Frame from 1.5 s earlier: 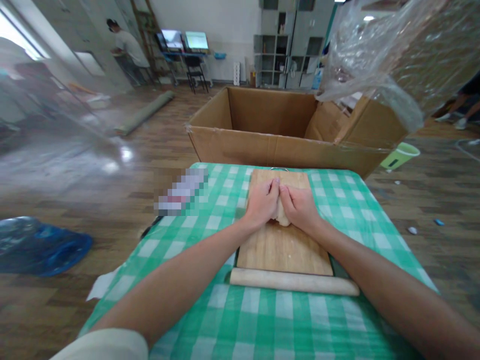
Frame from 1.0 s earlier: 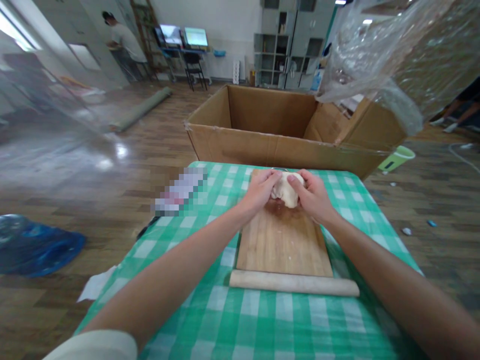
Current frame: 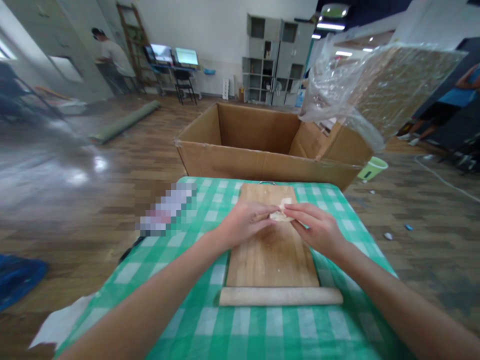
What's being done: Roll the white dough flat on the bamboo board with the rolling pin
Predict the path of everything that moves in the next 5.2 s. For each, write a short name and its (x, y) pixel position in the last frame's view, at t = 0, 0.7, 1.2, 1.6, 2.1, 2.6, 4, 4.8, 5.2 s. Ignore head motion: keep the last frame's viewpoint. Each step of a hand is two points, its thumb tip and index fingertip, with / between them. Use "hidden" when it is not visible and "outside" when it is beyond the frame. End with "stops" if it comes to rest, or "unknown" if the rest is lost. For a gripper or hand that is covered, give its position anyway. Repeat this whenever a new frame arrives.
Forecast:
white dough: (281, 212) (277, 238) (272, 240) (272, 240) (278, 240) (278, 240) (277, 233) (275, 230) (274, 235)
wooden rolling pin: (281, 296) (281, 296) (281, 296) (281, 296) (281, 297) (285, 268) (277, 236) (270, 217) (272, 227)
left hand: (276, 224)/(281, 214) (271, 224)/(273, 222) (273, 236)/(270, 236) (271, 235)/(270, 231) (252, 309)/(253, 290) (260, 275)/(252, 264) (264, 223)/(262, 219) (261, 199)/(259, 199) (264, 215)/(261, 211)
right hand: (292, 221)/(281, 215) (286, 230)/(285, 217) (278, 251)/(273, 226) (280, 248)/(273, 224) (316, 307)/(320, 300) (314, 275)/(313, 273) (291, 229)/(290, 216) (282, 209)/(279, 205) (281, 220)/(282, 209)

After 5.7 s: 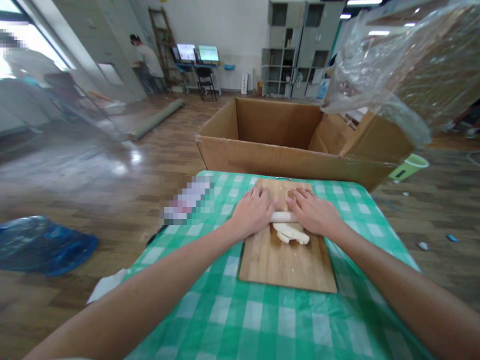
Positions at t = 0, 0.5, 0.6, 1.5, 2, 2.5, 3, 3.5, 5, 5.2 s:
wooden rolling pin: (282, 217) (285, 220) (288, 224) (289, 213) (285, 227) (282, 212) (285, 227) (287, 220) (279, 219) (279, 216)
left hand: (276, 201)/(270, 198) (279, 212)/(276, 198) (282, 215)/(278, 200) (284, 202)/(279, 196) (285, 239)/(274, 212) (275, 206)/(267, 196) (288, 248)/(277, 218) (284, 219)/(274, 201) (280, 222)/(269, 203) (279, 216)/(270, 204)
right hand: (290, 206)/(286, 202) (295, 226)/(300, 208) (298, 231)/(303, 213) (298, 205)/(302, 193) (296, 226)/(294, 203) (287, 201)/(282, 190) (297, 233)/(293, 209) (294, 221)/(288, 202) (286, 211)/(286, 198) (285, 208)/(285, 197)

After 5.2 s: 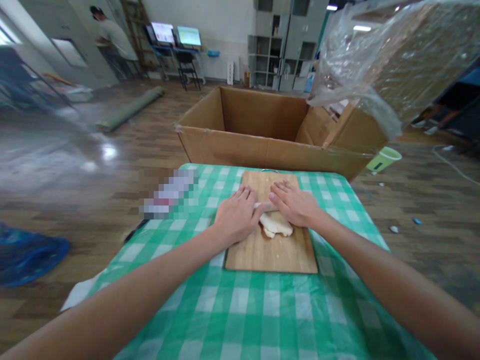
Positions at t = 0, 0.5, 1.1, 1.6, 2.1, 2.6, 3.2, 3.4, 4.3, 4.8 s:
white dough: (275, 223) (271, 222) (274, 218) (274, 220) (277, 221) (276, 222) (273, 218) (272, 221) (269, 210) (269, 230)
wooden rolling pin: (265, 207) (269, 221) (266, 202) (269, 211) (275, 207) (271, 213) (270, 199) (269, 205) (310, 178) (268, 212)
left hand: (265, 207)/(256, 196) (263, 243)/(259, 210) (265, 198)/(257, 190) (272, 210)/(265, 198) (274, 202)/(266, 192) (274, 224)/(265, 198) (268, 193)/(265, 184) (255, 191)/(258, 180) (272, 204)/(264, 206) (241, 194)/(241, 201)
right hand: (270, 199)/(271, 189) (273, 234)/(273, 204) (270, 195)/(264, 190) (280, 218)/(280, 200) (284, 203)/(281, 192) (282, 218)/(282, 200) (275, 201)/(273, 191) (280, 210)/(278, 200) (318, 191)/(317, 197) (289, 223)/(294, 225)

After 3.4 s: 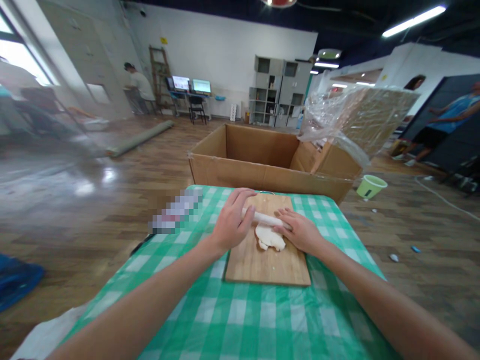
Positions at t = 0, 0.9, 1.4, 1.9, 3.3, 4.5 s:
white dough: (269, 237) (266, 225) (266, 244) (269, 244) (269, 241) (270, 238)
wooden rolling pin: (266, 220) (302, 197) (266, 225) (273, 234) (273, 232) (272, 229)
left hand: (254, 205)/(258, 197) (269, 219)/(262, 222) (243, 208)/(242, 214) (274, 225)/(276, 221) (273, 218)/(275, 215) (272, 215)/(270, 212)
right hand: (276, 226)/(275, 217) (309, 208)/(309, 215) (285, 236)/(289, 239) (278, 233)/(283, 230) (282, 227)/(283, 224) (282, 221)/(285, 215)

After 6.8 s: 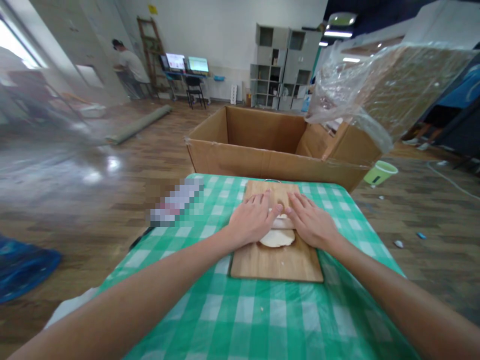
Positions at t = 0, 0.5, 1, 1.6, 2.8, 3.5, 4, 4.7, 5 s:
white dough: (277, 234) (276, 228) (277, 235) (276, 230) (275, 229) (274, 226) (272, 231) (273, 226) (273, 224)
wooden rolling pin: (277, 224) (279, 214) (279, 224) (276, 211) (272, 211) (270, 206) (270, 218) (268, 203) (269, 201)
left hand: (279, 210)/(274, 199) (278, 199)/(273, 189) (281, 210)/(272, 193) (273, 195)/(274, 187) (271, 196)/(269, 186) (269, 190)/(269, 182) (266, 209)/(262, 197) (267, 183)/(266, 176) (265, 178)/(265, 173)
right hand: (287, 210)/(289, 195) (284, 195)/(282, 187) (288, 212)/(287, 200) (285, 194)/(281, 190) (279, 203)/(277, 194) (277, 199)/(279, 186) (272, 218)/(279, 197) (274, 195)/(270, 187) (275, 190)/(273, 182)

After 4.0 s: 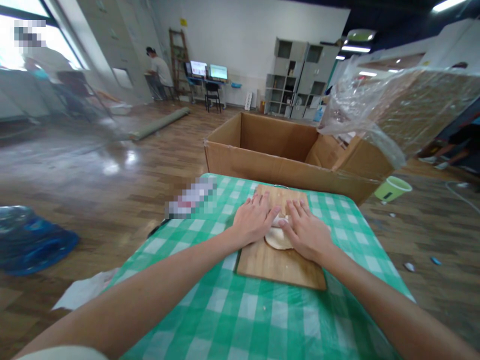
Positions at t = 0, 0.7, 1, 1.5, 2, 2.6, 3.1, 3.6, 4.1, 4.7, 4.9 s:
white dough: (278, 235) (279, 231) (279, 229) (279, 230) (280, 232) (279, 231) (276, 222) (283, 232) (282, 230) (283, 229) (280, 227)
wooden rolling pin: (277, 222) (276, 208) (277, 206) (276, 215) (277, 215) (276, 213) (278, 227) (281, 211) (281, 212) (280, 232) (280, 228)
left hand: (275, 212)/(271, 201) (277, 188)/(276, 182) (275, 183)/(275, 179) (276, 204)/(269, 195) (278, 204)/(270, 196) (278, 202)/(269, 189) (276, 224)/(268, 203) (281, 198)/(278, 190) (279, 202)/(273, 193) (278, 248)/(270, 219) (282, 240)/(270, 213)
right hand: (280, 222)/(288, 203) (283, 201)/(279, 193) (284, 196)/(282, 188) (279, 211)/(288, 196) (279, 209)/(286, 197) (278, 208)/(290, 194) (273, 240)/(287, 213) (286, 196)/(284, 192) (285, 202)/(288, 193) (280, 254)/(292, 219) (283, 241)/(290, 215)

